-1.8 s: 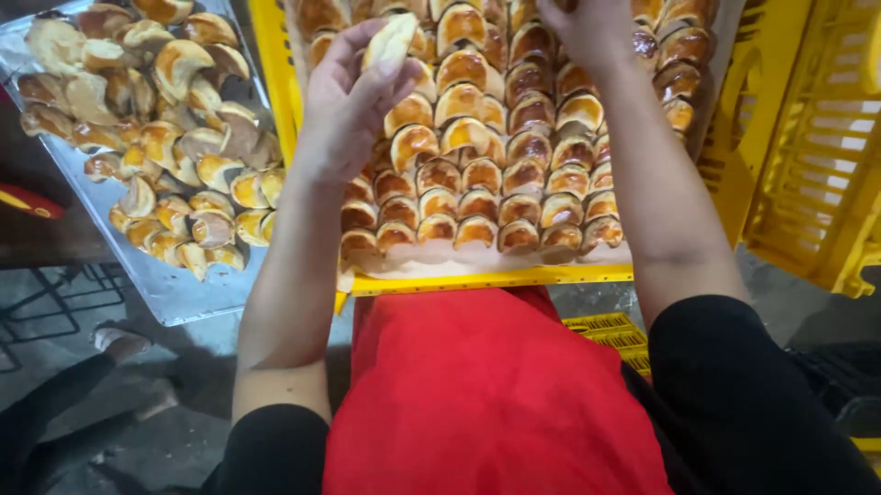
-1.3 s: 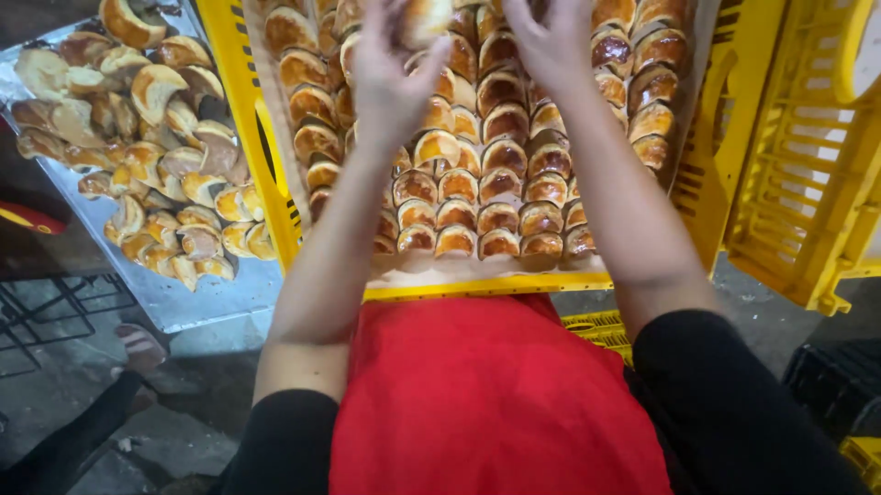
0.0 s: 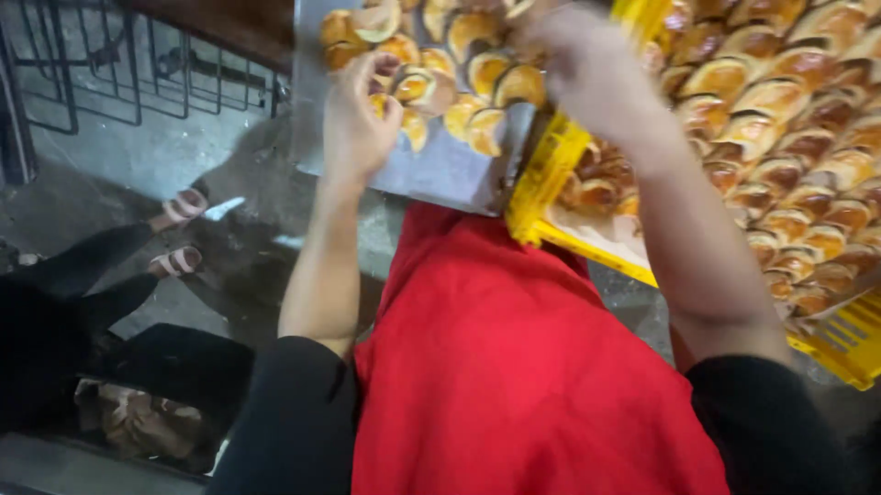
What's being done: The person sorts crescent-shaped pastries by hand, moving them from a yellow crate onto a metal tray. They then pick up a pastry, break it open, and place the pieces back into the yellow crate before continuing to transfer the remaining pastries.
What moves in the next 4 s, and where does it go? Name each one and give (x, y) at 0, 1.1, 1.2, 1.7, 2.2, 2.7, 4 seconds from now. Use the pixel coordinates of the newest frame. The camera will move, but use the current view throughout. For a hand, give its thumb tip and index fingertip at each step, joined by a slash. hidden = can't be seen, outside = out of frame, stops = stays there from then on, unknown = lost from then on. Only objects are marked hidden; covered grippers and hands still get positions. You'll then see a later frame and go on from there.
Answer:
glazed crescent pastry: (431, 91) (836, 97) outside outside hidden hidden hidden
golden crescent pastry: (486, 71) (854, 81) (862, 75) hidden hidden hidden hidden
golden crescent pastry: (463, 115) (463, 115) (463, 115) (463, 115) (480, 135) (456, 98) outside
golden crescent pastry: (485, 131) (485, 131) (485, 131) (485, 131) hidden hidden outside
left hand: (406, 96)/(409, 66) (820, 120)/outside (857, 133)/outside (869, 113)/outside (475, 104)/(480, 81) (449, 98)/(453, 77) (545, 205)/(542, 160)
right hand: (573, 63)/(558, 45) (855, 103)/outside (869, 98)/outside outside (490, 154)/(487, 146) (461, 122)/(464, 120) outside

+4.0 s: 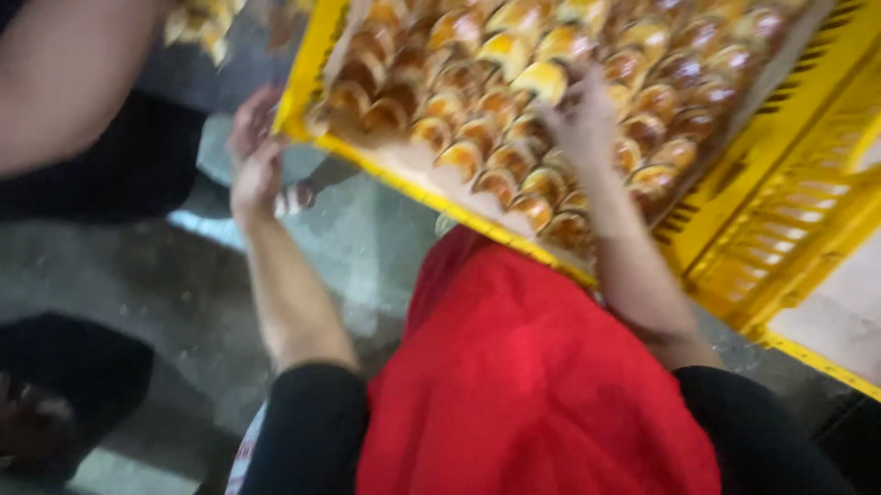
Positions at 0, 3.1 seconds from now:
left hand: (276, 156)/(260, 113) outside

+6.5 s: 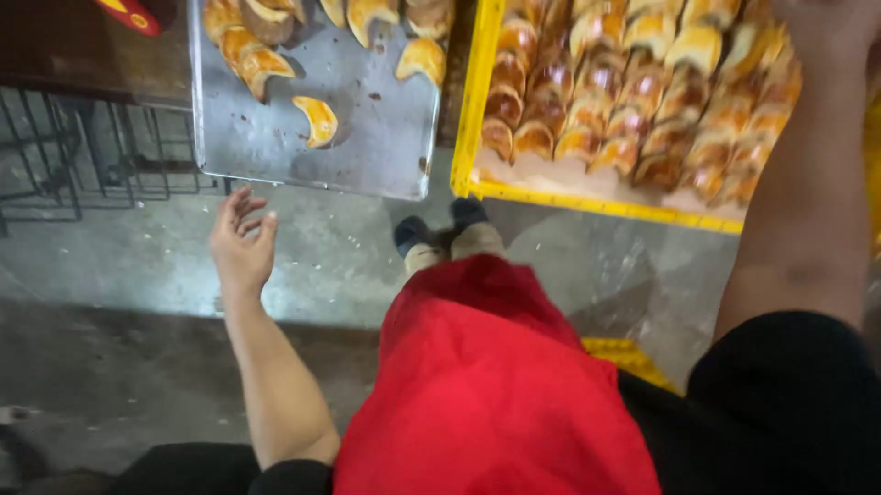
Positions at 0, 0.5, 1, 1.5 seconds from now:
left hand: (276, 219)/(250, 190) (291, 263)/(271, 238) (240, 343)/(208, 326) (111, 477)/(74, 471)
right hand: (788, 9)/outside (757, 51)/(769, 40) (624, 55)/(688, 1) (496, 77)/(503, 65)

